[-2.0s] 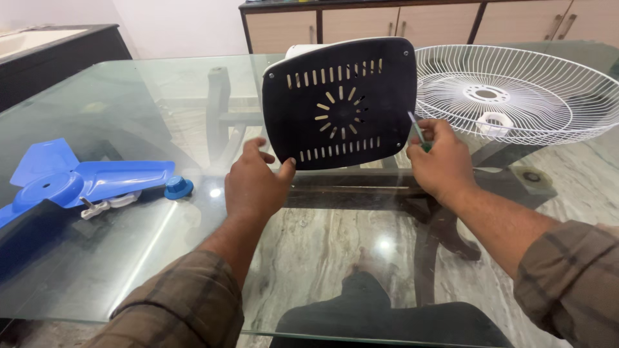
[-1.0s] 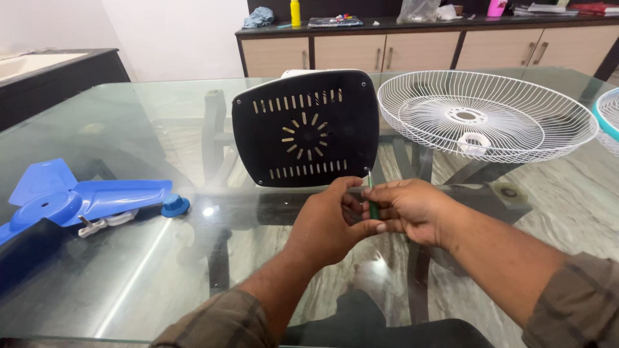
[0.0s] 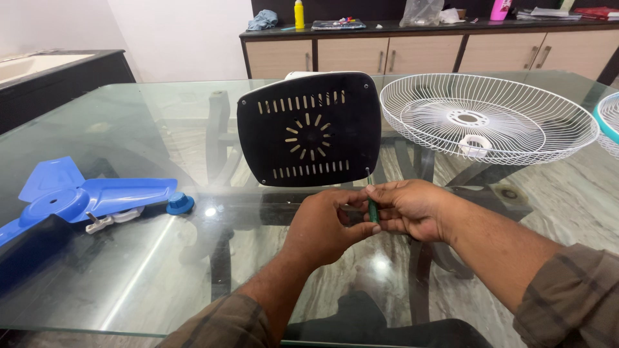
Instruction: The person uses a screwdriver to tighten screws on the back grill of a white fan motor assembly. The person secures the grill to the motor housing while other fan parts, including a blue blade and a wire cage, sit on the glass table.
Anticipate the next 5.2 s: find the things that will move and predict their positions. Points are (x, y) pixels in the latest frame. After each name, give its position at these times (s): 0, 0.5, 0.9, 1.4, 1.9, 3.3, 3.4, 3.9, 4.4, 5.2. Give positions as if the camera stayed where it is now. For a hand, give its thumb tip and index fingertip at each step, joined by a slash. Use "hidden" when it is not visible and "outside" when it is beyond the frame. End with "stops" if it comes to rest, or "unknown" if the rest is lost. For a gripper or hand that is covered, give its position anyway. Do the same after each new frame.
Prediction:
left hand: (379, 231)/(368, 204) (380, 231)/(369, 204) (380, 231)/(371, 196) (377, 226)/(361, 184) (377, 221)/(367, 185) (375, 222)/(369, 192) (378, 221)/(371, 189) (377, 221)/(370, 189) (376, 220)/(370, 194) (377, 221)/(369, 195)

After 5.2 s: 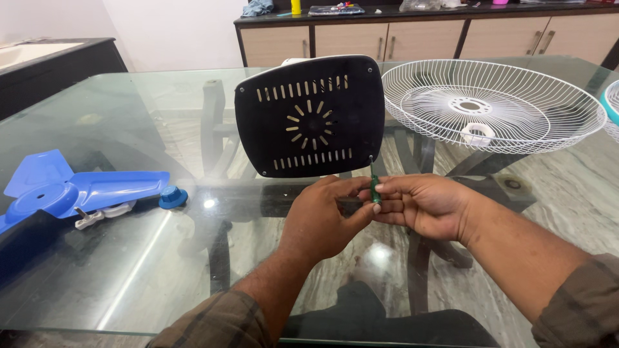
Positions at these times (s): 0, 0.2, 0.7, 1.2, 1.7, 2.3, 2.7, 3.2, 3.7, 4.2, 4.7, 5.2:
green-handled screwdriver: (373, 184) (375, 181) (372, 183) (374, 184) (374, 183) (377, 182) (388, 185) (416, 161) (400, 155) (399, 150) (398, 150) (398, 143)
left hand: (377, 210)/(368, 184) (381, 210)/(368, 181) (375, 209)/(370, 185) (376, 210)/(371, 187) (378, 209)/(370, 188) (377, 211)/(370, 186) (383, 215)/(365, 184) (376, 210)/(363, 186) (349, 174)/(346, 160) (360, 170)/(355, 170) (361, 170)/(356, 166) (363, 172)/(359, 166)
right hand: (381, 183)/(368, 188) (373, 177)/(365, 190) (382, 181)/(367, 188) (382, 180)/(367, 188) (382, 179)/(367, 189) (384, 180)/(370, 189) (389, 183)/(379, 185) (404, 157)/(400, 141) (388, 168)/(376, 150) (387, 170)/(375, 156) (387, 169)/(380, 162) (373, 161)/(385, 154)

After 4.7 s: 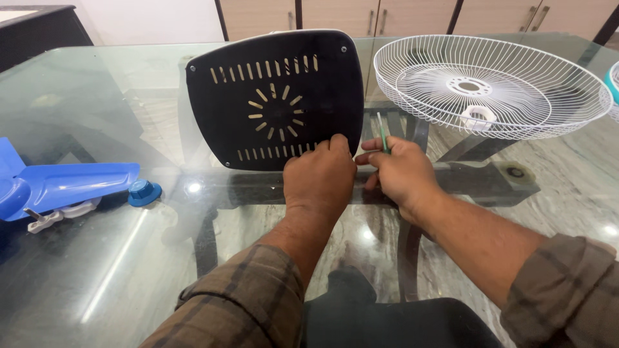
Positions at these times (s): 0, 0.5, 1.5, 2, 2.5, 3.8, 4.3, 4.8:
green-handled screwdriver: (384, 137) (384, 129) (379, 134) (380, 134) (375, 159) (343, 180) (343, 179) (342, 175)
left hand: (344, 159)/(338, 156) (346, 161)/(341, 155) (338, 158)/(336, 157) (346, 173)/(340, 158) (346, 197)/(337, 150) (349, 216)/(338, 164) (350, 214)/(343, 167) (348, 207)/(344, 166)
right hand: (372, 159)/(364, 150) (356, 149)/(370, 142) (356, 153)/(366, 150) (355, 159)/(367, 153) (374, 154)/(360, 154) (338, 168)/(326, 184) (339, 167)/(326, 183) (351, 166)/(330, 178)

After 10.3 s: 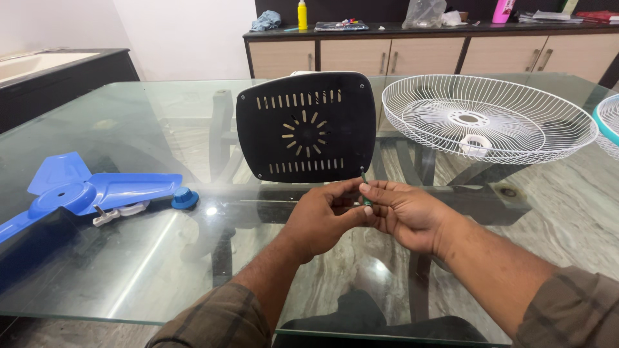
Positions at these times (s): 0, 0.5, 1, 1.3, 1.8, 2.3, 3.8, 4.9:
green-handled screwdriver: (366, 190) (365, 189) (392, 188) (404, 172) (388, 174) (391, 175) (404, 177) (406, 172)
white fan body with black vented base plate: (307, 127) (307, 127) (307, 127) (307, 127) (307, 132) (312, 130) (333, 141) (338, 143)
left hand: (369, 212)/(363, 182) (369, 213)/(361, 187) (298, 180)/(276, 164) (253, 187)/(224, 156) (261, 200)/(246, 154) (266, 195)/(251, 157) (295, 201)/(290, 179) (300, 209)/(297, 186)
right hand: (367, 185)/(355, 191) (373, 185)/(359, 189) (391, 185)/(378, 182) (397, 174)/(395, 169) (388, 178)/(384, 172) (393, 177)/(391, 181) (398, 181)/(405, 172) (398, 177)/(407, 180)

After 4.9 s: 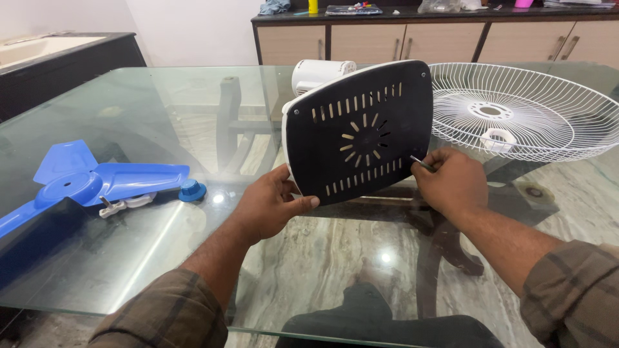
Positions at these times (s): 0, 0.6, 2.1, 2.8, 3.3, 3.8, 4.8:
green-handled screwdriver: (425, 164) (423, 167) (412, 167) (416, 175) (383, 187) (331, 195) (330, 197)
white fan body with black vented base plate: (360, 132) (356, 131) (350, 130) (331, 122) (332, 119) (336, 118) (337, 119)
left hand: (314, 201)/(311, 176) (312, 197)/(308, 173) (307, 195)/(300, 175) (296, 184)/(282, 169) (295, 182)/(289, 159) (297, 188)/(287, 161) (299, 188)/(287, 165)
right hand: (416, 170)/(426, 173) (416, 171)/(429, 160) (406, 173)/(420, 173) (407, 179)/(424, 177) (395, 197)/(390, 187) (332, 204)/(333, 195) (339, 204)/(330, 197)

